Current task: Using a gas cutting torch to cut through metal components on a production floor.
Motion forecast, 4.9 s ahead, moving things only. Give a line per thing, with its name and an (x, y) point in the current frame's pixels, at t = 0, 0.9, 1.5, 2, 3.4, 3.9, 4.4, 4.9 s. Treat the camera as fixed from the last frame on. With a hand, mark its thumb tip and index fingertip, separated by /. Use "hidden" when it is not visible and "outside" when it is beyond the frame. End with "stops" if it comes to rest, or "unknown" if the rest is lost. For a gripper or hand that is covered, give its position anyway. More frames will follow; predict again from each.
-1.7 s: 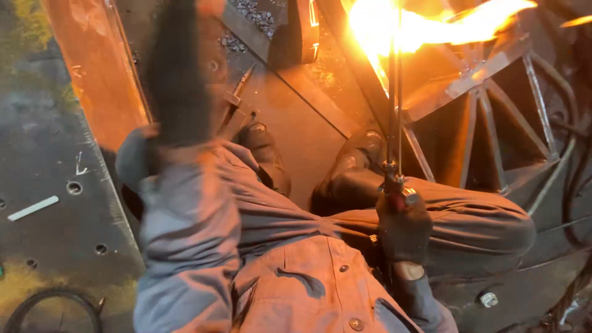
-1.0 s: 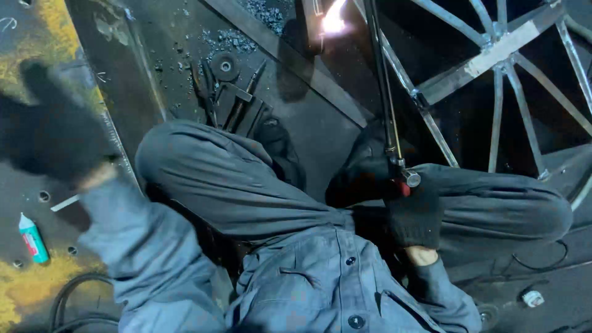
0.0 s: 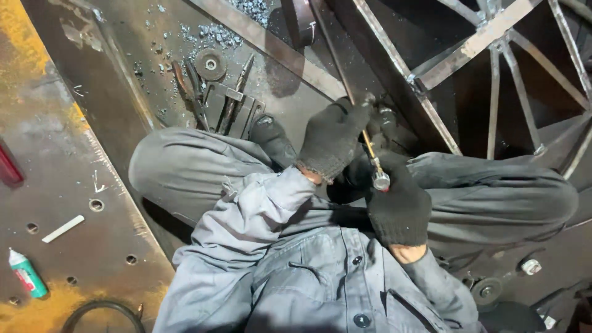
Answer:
red-handled gas cutting torch: (379, 171) (353, 100) (343, 115) (333, 124) (347, 113) (341, 114) (343, 113) (351, 113)
left hand: (377, 108)/(369, 118) (352, 25)/(349, 41) (353, 144)/(344, 134) (359, 138)/(348, 137) (365, 196)/(358, 189) (356, 197)/(356, 190) (359, 168)/(341, 148) (363, 133)/(352, 98)
right hand: (370, 180)/(382, 171) (381, 228)/(372, 174) (356, 217)/(368, 172) (355, 214)/(362, 184) (365, 217)/(371, 171) (362, 215)/(366, 175) stops

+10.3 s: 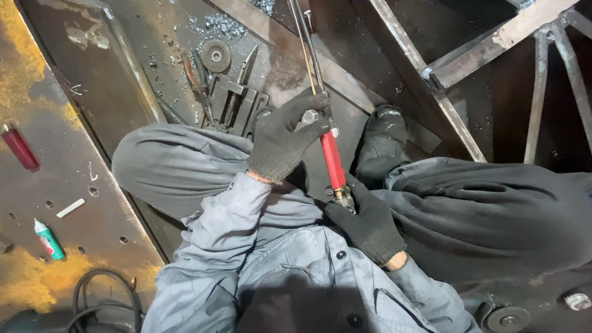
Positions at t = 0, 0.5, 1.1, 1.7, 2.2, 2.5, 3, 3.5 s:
red-handled gas cutting torch: (322, 109) (321, 108) (323, 107) (345, 90) (336, 100) (333, 107) (333, 103) (328, 107)
left hand: (328, 123)/(323, 103) (329, 123)/(323, 101) (321, 136)/(300, 85) (332, 183)/(332, 169) (335, 197)/(331, 195) (338, 199)/(338, 198) (340, 200)/(342, 194) (337, 203)/(344, 199)
right hand: (329, 211)/(341, 178) (330, 210)/(342, 178) (330, 209)/(343, 176) (347, 194)/(360, 172) (349, 198)/(363, 180) (348, 197)/(360, 177) (345, 197)/(355, 178) (343, 200)/(355, 179)

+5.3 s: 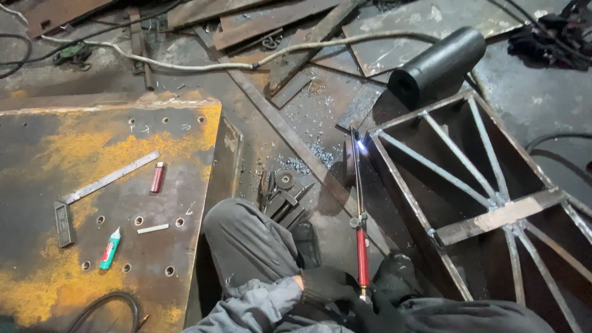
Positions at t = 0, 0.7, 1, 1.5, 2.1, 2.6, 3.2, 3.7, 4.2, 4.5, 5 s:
red-handled gas cutting torch: (360, 222) (350, 221) (349, 222) (348, 222) (350, 222) (349, 220) (343, 220) (343, 220) (346, 219) stops
left hand: (355, 296)/(352, 299) (349, 293)/(347, 295) (346, 289)/(342, 296) (345, 291)/(341, 296) (349, 287)/(344, 286) (363, 237)/(349, 236) (358, 241)/(346, 233) (356, 241)/(347, 238) (363, 236)/(352, 240) (367, 233)/(352, 238) (358, 224)/(353, 207)
right hand: (357, 301)/(366, 289) (341, 298)/(353, 280) (342, 299)/(352, 282) (341, 299)/(351, 280) (341, 298)/(351, 283) (342, 293)/(350, 282) (337, 295)/(348, 282) stops

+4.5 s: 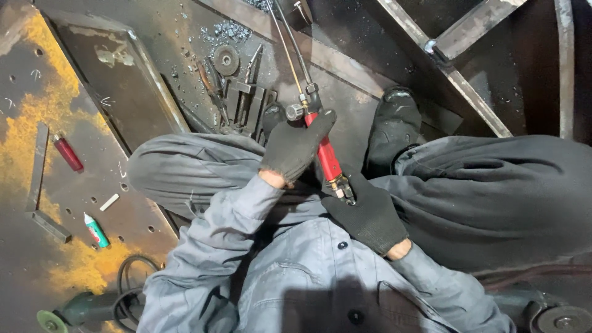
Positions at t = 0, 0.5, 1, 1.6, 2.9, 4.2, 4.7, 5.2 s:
left hand: (334, 118)/(325, 127) (315, 111)/(304, 87) (312, 118)/(305, 90) (316, 118)/(306, 96) stops

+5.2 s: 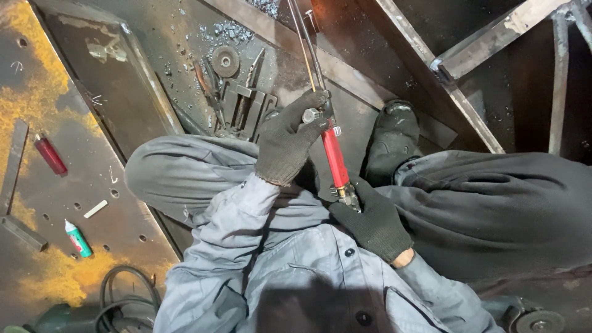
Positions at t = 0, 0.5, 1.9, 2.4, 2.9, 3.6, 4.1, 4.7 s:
red-handled gas cutting torch: (323, 107) (322, 108) (311, 115) (322, 113) stops
left hand: (328, 121)/(322, 98) (327, 120)/(321, 97) (308, 114)/(305, 102) (323, 128)/(324, 103) (327, 128)/(325, 104) (328, 129)/(324, 106) (327, 129)/(320, 101) (324, 128)/(316, 98)

